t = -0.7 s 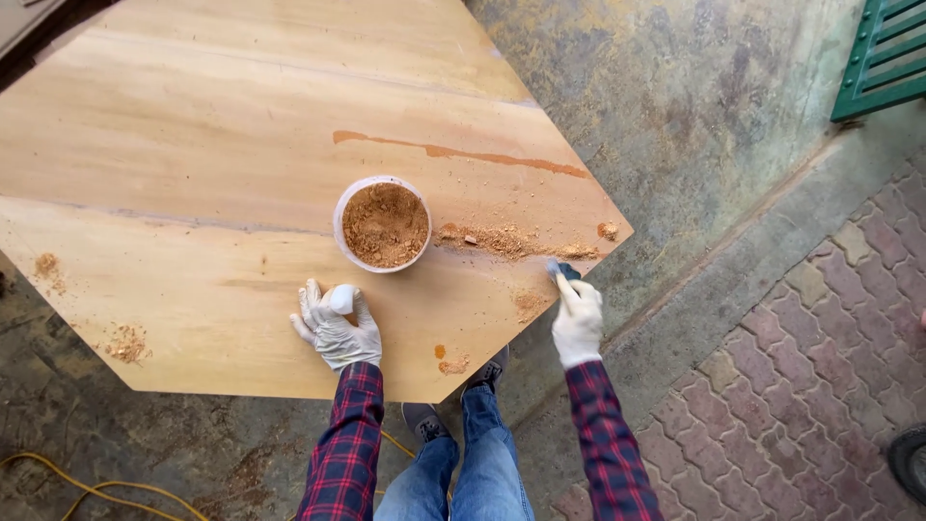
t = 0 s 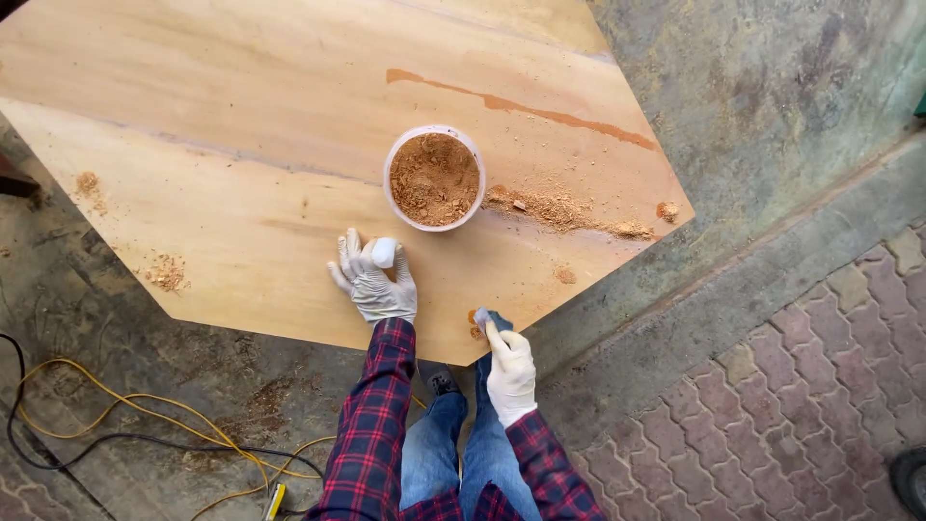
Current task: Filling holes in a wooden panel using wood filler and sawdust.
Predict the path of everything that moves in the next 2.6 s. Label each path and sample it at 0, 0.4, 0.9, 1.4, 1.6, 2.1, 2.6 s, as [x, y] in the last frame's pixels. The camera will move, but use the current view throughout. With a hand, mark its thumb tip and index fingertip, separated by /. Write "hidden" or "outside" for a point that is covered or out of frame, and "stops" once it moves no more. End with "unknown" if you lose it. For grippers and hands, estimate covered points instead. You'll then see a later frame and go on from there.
small blue putty scraper: [492, 321] [502, 320] [483, 324] [474, 323] [499, 315] [535, 310] [641, 264]
left hand: [402, 247]/[374, 244] [402, 245]/[373, 241] [402, 243]/[374, 241] [398, 245]/[369, 238] [412, 242]/[382, 237] [403, 263]/[373, 257] [371, 279]/[336, 282]
right hand: [506, 343]/[500, 317] [496, 343]/[497, 323] [475, 351]/[475, 329] [480, 344]/[477, 324] [496, 340]/[496, 317] [528, 341]/[511, 318] [636, 288]/[639, 264]

